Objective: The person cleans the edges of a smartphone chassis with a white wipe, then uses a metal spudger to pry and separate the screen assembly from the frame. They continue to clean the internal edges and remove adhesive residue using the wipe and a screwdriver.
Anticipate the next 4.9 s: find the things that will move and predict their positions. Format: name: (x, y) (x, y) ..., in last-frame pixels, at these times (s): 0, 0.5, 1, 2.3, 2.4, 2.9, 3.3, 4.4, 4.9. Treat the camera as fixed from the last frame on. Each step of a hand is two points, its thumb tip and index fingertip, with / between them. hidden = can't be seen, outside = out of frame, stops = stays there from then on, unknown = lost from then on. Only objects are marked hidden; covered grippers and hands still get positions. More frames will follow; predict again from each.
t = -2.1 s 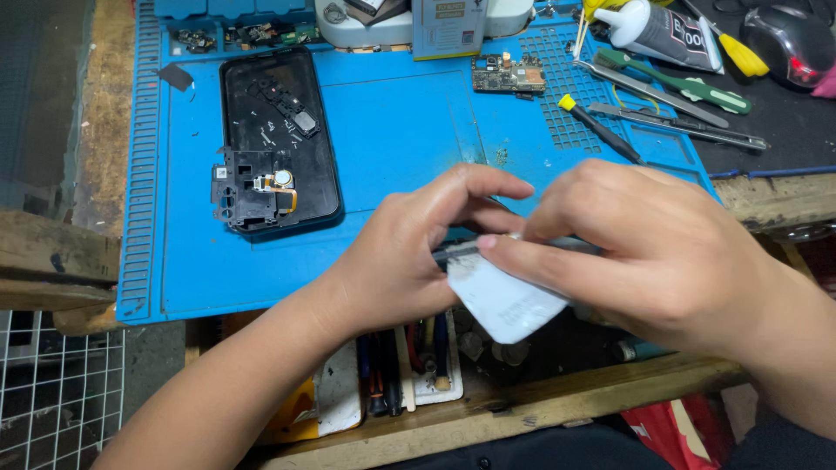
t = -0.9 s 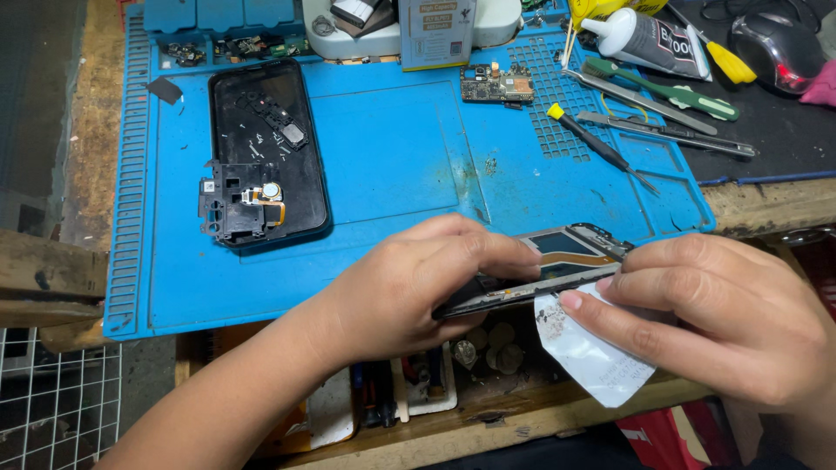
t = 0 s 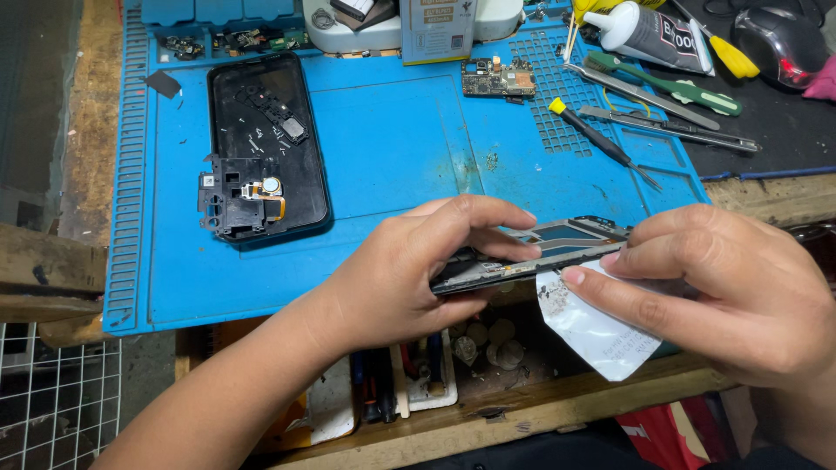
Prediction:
smartphone screen and frame assembly: (529, 258) (528, 238) (520, 225) (522, 222) (523, 224) (533, 231) (527, 226) (535, 223) (536, 226)
white plastic pry card: (596, 321) (598, 284) (593, 267) (632, 252) (635, 258) (636, 276) (632, 263) (615, 293) (617, 297)
left hand: (487, 307)/(528, 221) (492, 271)/(507, 174) (512, 262)/(498, 151) (492, 241)/(495, 146) (490, 248)/(492, 152) (494, 262)/(497, 152) (486, 249)/(489, 153) (497, 247)/(497, 144) (488, 252)/(521, 201)
right hand: (622, 328)/(573, 269) (605, 271)/(573, 239) (593, 259)/(561, 224) (618, 268)/(591, 220) (624, 273)/(592, 226) (625, 288)/(592, 242) (619, 275)/(600, 227) (622, 270)/(598, 234) (619, 265)/(597, 220)

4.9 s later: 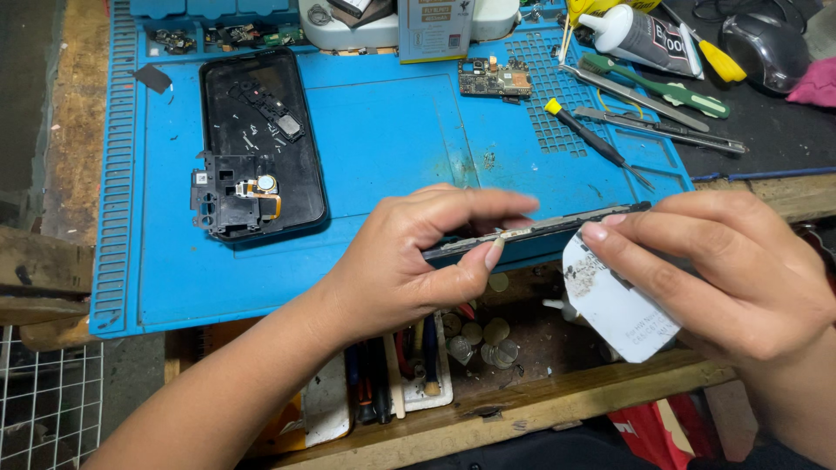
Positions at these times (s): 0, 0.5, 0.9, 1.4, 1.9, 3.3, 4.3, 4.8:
smartphone screen and frame assembly: (538, 230) (539, 232) (538, 227) (537, 230) (536, 242) (539, 229) (534, 237) (518, 242)
white plastic pry card: (617, 300) (591, 296) (587, 291) (582, 293) (610, 300) (660, 279) (619, 281) (587, 281)
left hand: (490, 256)/(523, 205) (498, 257)/(529, 223) (497, 252)/(529, 218) (502, 256)/(535, 221) (501, 271)/(535, 232) (495, 255)/(528, 221) (501, 280)/(535, 226) (497, 275)/(529, 223)
right hand: (618, 268)/(598, 225) (612, 237)/(586, 219) (611, 230)/(582, 216) (599, 230)/(578, 213) (600, 264)/(576, 223) (654, 248)/(661, 222) (627, 240)/(613, 212) (580, 246)/(559, 214)

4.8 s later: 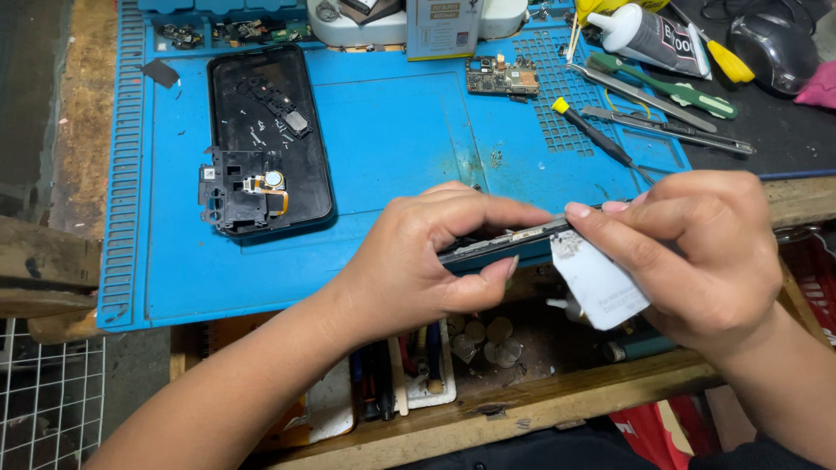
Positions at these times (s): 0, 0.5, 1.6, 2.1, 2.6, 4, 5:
smartphone screen and frame assembly: (529, 239) (491, 235) (482, 242) (499, 293) (535, 254) (517, 298) (539, 337)
white plastic pry card: (598, 278) (549, 263) (585, 211) (623, 206) (728, 163) (626, 237) (662, 349)
left hand: (507, 272)/(540, 220) (504, 260)/(497, 178) (528, 315)/(390, 95) (464, 249)/(528, 167) (418, 195)/(455, 97) (450, 305)/(558, 242) (482, 395)/(560, 298)
right hand: (592, 243)/(572, 210) (555, 250)/(534, 221) (542, 214)/(544, 195) (562, 241)/(584, 213) (617, 228)/(665, 199) (575, 247)/(593, 253) (628, 340)/(625, 301)

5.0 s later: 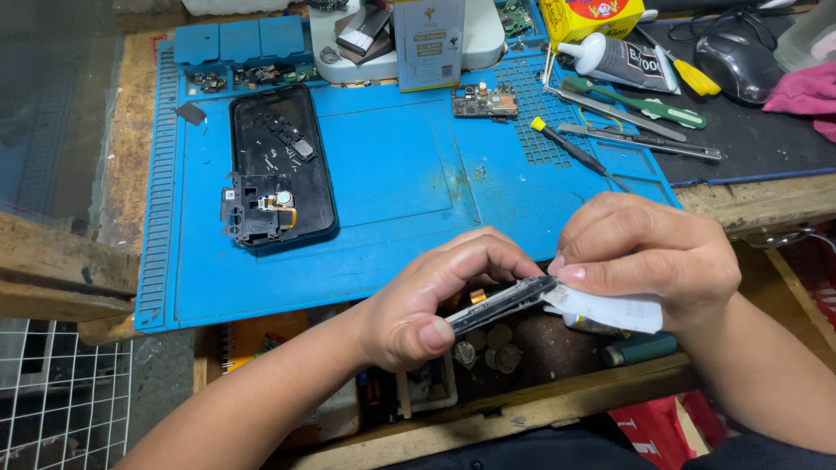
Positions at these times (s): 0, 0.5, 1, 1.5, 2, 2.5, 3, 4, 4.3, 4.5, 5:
white plastic pry card: (605, 309) (620, 316) (614, 377) (605, 372) (599, 377) (589, 369) (581, 352) (607, 353) (605, 354) (604, 354) (602, 361)
left hand: (435, 333)/(529, 279) (447, 350)/(530, 277) (468, 360)/(529, 277) (476, 362)/(533, 278) (479, 366)/(533, 278) (489, 363)/(534, 273) (493, 354)/(541, 271) (492, 353)/(538, 281) (485, 347)/(536, 280) (491, 346)/(533, 282) (498, 358)/(532, 283)
right hand: (579, 305)/(571, 269) (615, 312)/(594, 274) (600, 359)/(604, 352) (595, 357)/(593, 343) (589, 364)/(587, 345) (589, 372)/(573, 330) (595, 342)/(567, 289) (624, 360)/(568, 291) (619, 369)/(571, 294) (606, 354)/(573, 292) (618, 366)/(572, 298)

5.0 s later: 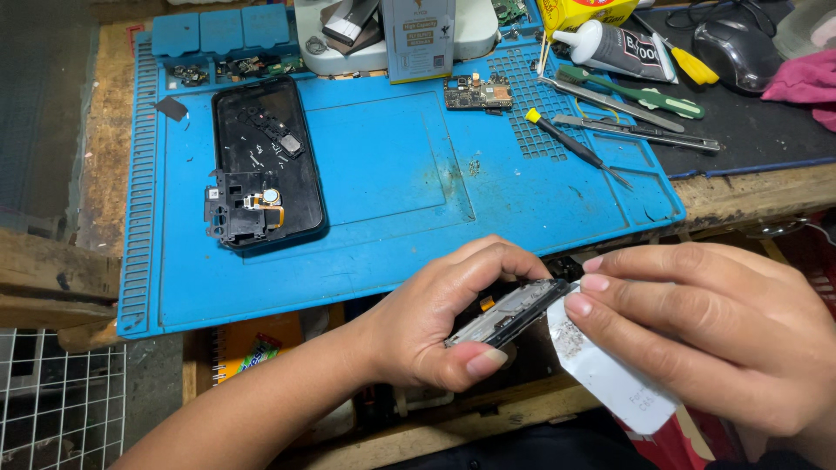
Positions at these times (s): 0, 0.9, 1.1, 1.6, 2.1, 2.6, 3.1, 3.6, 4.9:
smartphone screen and frame assembly: (509, 313) (507, 272) (506, 279) (510, 284) (511, 288) (509, 297) (510, 297) (511, 287) (510, 285)
white plastic pry card: (607, 366) (540, 212) stops
slim metal utility knife: (636, 132) (636, 132) (636, 132) (636, 132) (590, 128) (739, 279) (748, 272) (727, 282) (710, 283)
left hand: (499, 364)/(531, 282) (460, 310)/(525, 257) (464, 321)/(523, 259) (471, 329)/(523, 262) (473, 333)/(527, 262) (474, 345)/(528, 267) (481, 344)/(527, 269) (469, 333)/(542, 251) (474, 334)/(550, 242)
right hand: (622, 368)/(575, 299) (614, 155)/(598, 119) (609, 105)/(614, 84) (596, 112)/(592, 83) (584, 137)/(578, 113) (620, 261)/(607, 251) (595, 311)/(575, 287) (590, 287)/(567, 275) (592, 290)/(567, 271)

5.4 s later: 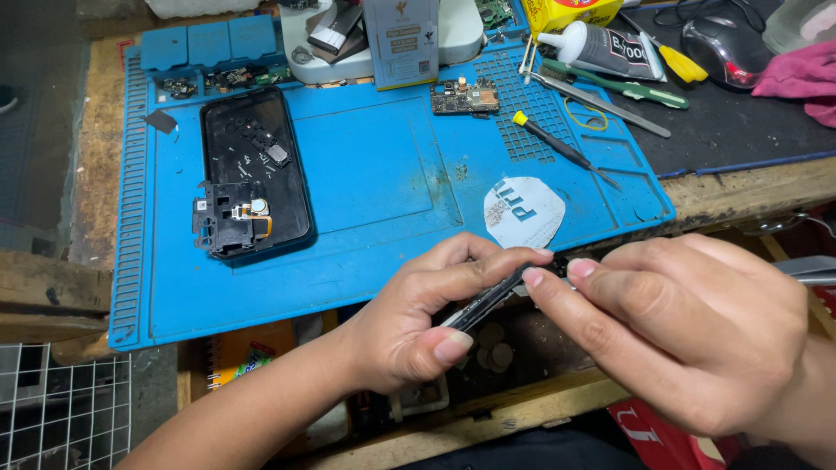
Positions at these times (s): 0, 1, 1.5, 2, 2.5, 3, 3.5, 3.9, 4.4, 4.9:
smartphone screen and frame assembly: (487, 299) (492, 303) (491, 317) (488, 314) (483, 315) (483, 317) (488, 311) (493, 300) (496, 303) (497, 307)
slim metal utility knife: (803, 270) (824, 322) (823, 191) (817, 206) (725, 204) (688, 180) (813, 235) (627, 270) (830, 226) (834, 226)
left hand: (453, 353)/(537, 259) (471, 358)/(542, 257) (488, 373)/(539, 272) (487, 367)/(534, 267) (469, 372)/(537, 268) (471, 370)/(536, 269) (475, 366)/(533, 266) (484, 348)/(521, 258) (490, 355)/(523, 263) (494, 363)/(529, 264)
right hand: (588, 326)/(548, 276) (605, 340)/(550, 284) (607, 326)/(556, 284) (599, 326)/(549, 282) (581, 303)/(545, 280) (557, 300)/(534, 286) (592, 307)/(543, 274) (601, 305)/(548, 262) (614, 319)/(554, 264) (621, 329)/(558, 267)

